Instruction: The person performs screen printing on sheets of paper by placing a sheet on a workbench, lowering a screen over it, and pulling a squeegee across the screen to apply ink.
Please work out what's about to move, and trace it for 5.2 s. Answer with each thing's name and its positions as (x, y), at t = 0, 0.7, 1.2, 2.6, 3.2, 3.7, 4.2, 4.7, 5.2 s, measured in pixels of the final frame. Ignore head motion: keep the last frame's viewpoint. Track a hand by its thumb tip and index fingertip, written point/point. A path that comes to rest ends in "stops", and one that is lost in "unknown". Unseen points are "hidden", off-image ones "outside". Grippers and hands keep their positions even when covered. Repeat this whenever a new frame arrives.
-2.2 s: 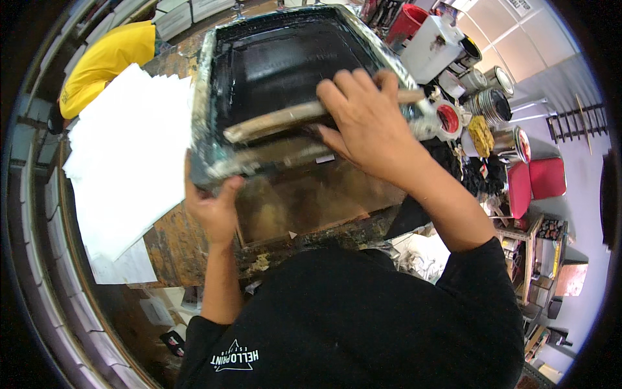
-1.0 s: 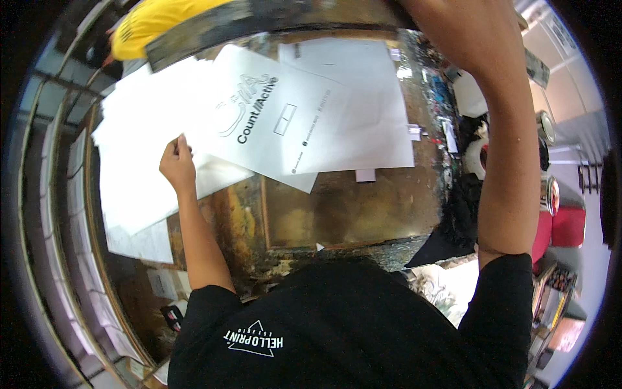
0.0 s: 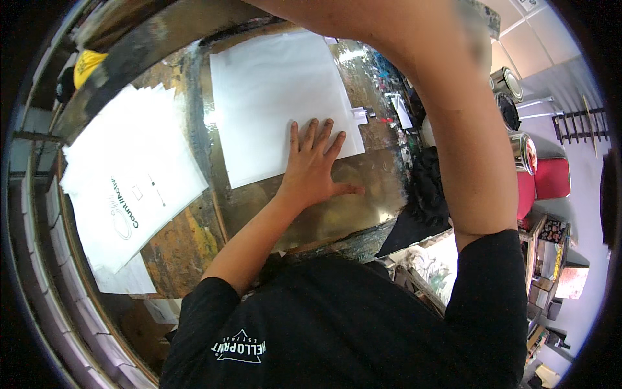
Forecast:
wooden screen printing frame: (185, 34) (240, 78) (282, 109) (270, 108) (138, 51) (122, 64) (148, 61) (171, 60) (183, 53)
wooden squeegee: outside (263, 21) (280, 39) (305, 158) hidden hidden hidden outside outside
white sheet: (282, 102) (278, 152) hidden hidden (273, 101) (277, 101) (273, 104) (147, 187) (87, 102)
left hand: (358, 191)/(339, 133) (195, 149)/(162, 127) (254, 217)/(207, 184) (230, 201)/(185, 173) (204, 69)/(202, 72) (224, 49)/(220, 42) (211, 59)/(207, 58) (113, 229)/(116, 232) (271, 194)/(239, 146)
right hand: outside (255, 35)/outside (288, 45)/(277, 27) (294, 169)/(302, 140) outside outside unknown

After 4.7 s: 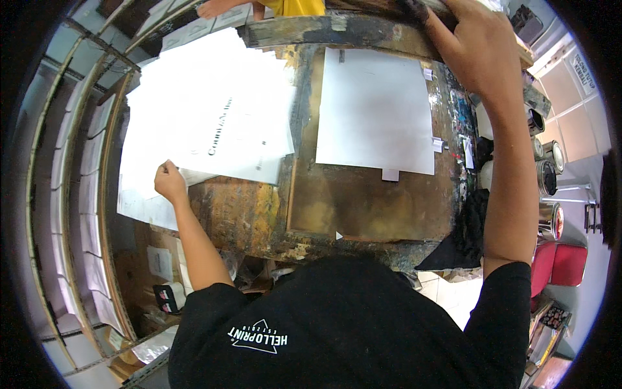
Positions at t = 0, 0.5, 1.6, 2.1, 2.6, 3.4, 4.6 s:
wooden screen printing frame: (350, 31) (363, 32) (376, 74) (381, 108) (376, 122) (383, 96) hidden
wooden squeegee: (413, 8) (407, 3) (414, 49) (394, 140) (385, 110) (402, 140) hidden
white sheet: (228, 131) (221, 25) (221, 25) (221, 25) hidden hidden hidden
white sheet: hidden (296, 105) (399, 138) hidden hidden hidden (366, 106)
left hand: (168, 157)/(167, 162) (342, 183)/(329, 132) (299, 102)/(265, 69) (322, 192)/(292, 151) (321, 203)/(290, 160) (324, 183)/(284, 140) (296, 65)/(291, 65)
right hand: outside/(439, 21) (406, 4)/(440, 27) (406, 54)/(425, 44) (400, 152)/(395, 130) (392, 118)/(386, 103) (410, 142)/(403, 119) unknown

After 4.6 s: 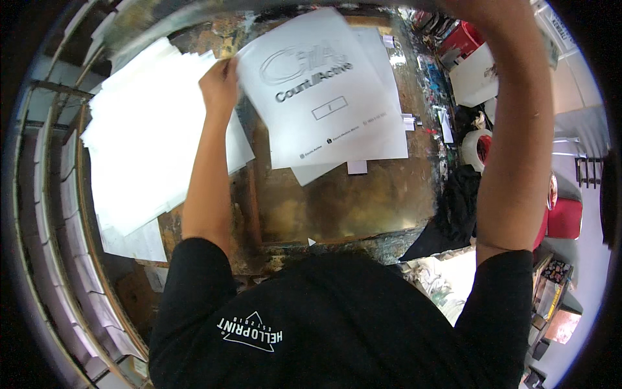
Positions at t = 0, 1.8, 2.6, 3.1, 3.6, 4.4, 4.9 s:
wooden screen printing frame: hidden hidden (340, 69) (330, 97) (332, 99) (338, 95) (267, 42)
wooden squeegee: hidden hidden (357, 102) (327, 13) (334, 40) (356, 148) hidden
white sheet: (316, 95) hidden (136, 33) (136, 33) hidden hidden hidden
white sheet: hidden (343, 95) hidden hidden hidden hidden (334, 116)
left hand: (234, 61)/(230, 62) (400, 197)/(390, 132) (277, 180)/(227, 135) (296, 212)/(243, 165) (292, 208)/(247, 169) (284, 182)/(233, 147) (244, 58)/(239, 59)

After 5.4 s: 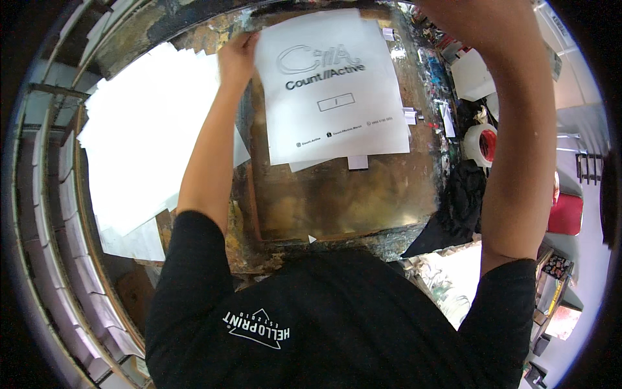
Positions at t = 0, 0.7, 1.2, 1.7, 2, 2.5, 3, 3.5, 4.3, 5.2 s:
wooden screen printing frame: (185, 19) (260, 40) (293, 19) outside (307, 67) (330, 82) (330, 94) (330, 74) outside (263, 6)
wooden squeegee: hidden outside outside (331, 5) (357, 26) (353, 147) (333, 36) (355, 94) outside outside
white sheet: (328, 89) (152, 146) (152, 146) (152, 146) (152, 146) (152, 146) hidden hidden hidden hidden
white sheet: hidden hidden (335, 99) (338, 90) (345, 108) (345, 108) (345, 108) (345, 108) (345, 108) (144, 187)
left hand: (255, 40)/(250, 40) (232, 172)/(197, 143) (398, 183)/(387, 125) (402, 182)/(394, 125) (239, 124)/(197, 89) (290, 195)/(245, 156) (291, 206)/(246, 162) (288, 196)/(239, 155) (278, 44)/(267, 35) (114, 212)/(117, 215)

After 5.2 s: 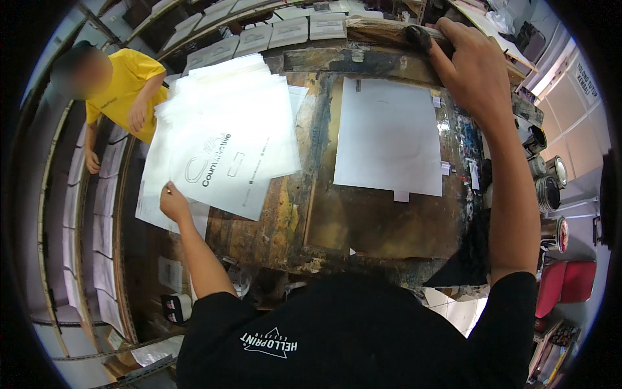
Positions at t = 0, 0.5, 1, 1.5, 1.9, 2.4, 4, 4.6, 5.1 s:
wooden screen printing frame: (369, 63) (378, 70) (397, 43) (407, 45) (403, 57) (390, 136) (403, 121) (396, 53) (364, 61)
wooden squeegee: (423, 37) (421, 45) (422, 40) (423, 36) (424, 33) (405, 118) (413, 154) (419, 27) (412, 31)
white sheet: (224, 163) (244, 111) (244, 111) (244, 111) (244, 111) hidden hidden hidden hidden
white sheet: hidden hidden (336, 136) (393, 137) (398, 136) (398, 136) (398, 136) (390, 148) (274, 155)
left hand: (169, 182)/(170, 186) (285, 156)/(280, 160) (377, 214)/(371, 168) (425, 231)/(425, 181) (422, 196)/(412, 147) (340, 214)/(312, 173) (335, 176)/(297, 141) (356, 91)/(351, 86) (204, 169)/(206, 174)
right hand: (432, 42)/(440, 26) (414, 27)/(446, 51) (413, 9)/(443, 38) (420, 1)/(454, 48) (413, 22)/(437, 38) (412, 131)/(408, 108) (399, 166)/(416, 145) (406, 8)/(441, 31) (428, 41)/(438, 23)

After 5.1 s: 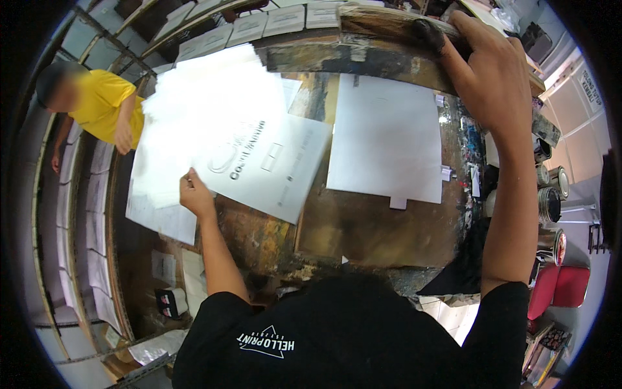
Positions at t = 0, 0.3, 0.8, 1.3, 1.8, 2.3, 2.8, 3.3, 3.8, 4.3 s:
wooden screen printing frame: (364, 58) (370, 78) (383, 67) (412, 62) (404, 117) (390, 133) (387, 138) (396, 126) (399, 52) (396, 24)
wooden squeegee: (423, 27) (432, 51) (386, 32) (405, 99) (411, 139) (396, 174) (394, 82) (409, 181) (444, 27) (423, 8)
white sheet: (262, 158) (212, 155) (212, 155) (212, 155) (212, 155) (212, 155) (212, 155) hidden hidden hidden
white sheet: hidden hidden (391, 140) (394, 140) (384, 198) (384, 198) (384, 198) (384, 198) (384, 198) (382, 129)
left hand: (192, 169)/(194, 173) (208, 168)/(186, 160) (408, 228)/(408, 174) (422, 239)/(428, 187) (329, 183)/(297, 143) (332, 223)/(304, 181) (332, 229)/(302, 181) (335, 203)/(298, 162) (347, 96)/(339, 84) (310, 96)/(307, 97)
right hand: (442, 40)/(453, 21) (437, 51)/(446, 27) (421, 27)/(456, 58) (434, 8)/(473, 67) (410, 151)/(417, 121) (405, 179)/(399, 167) (399, 92)/(395, 73) (407, 189)/(412, 171) (434, 8)/(467, 35) outside/(461, 27)

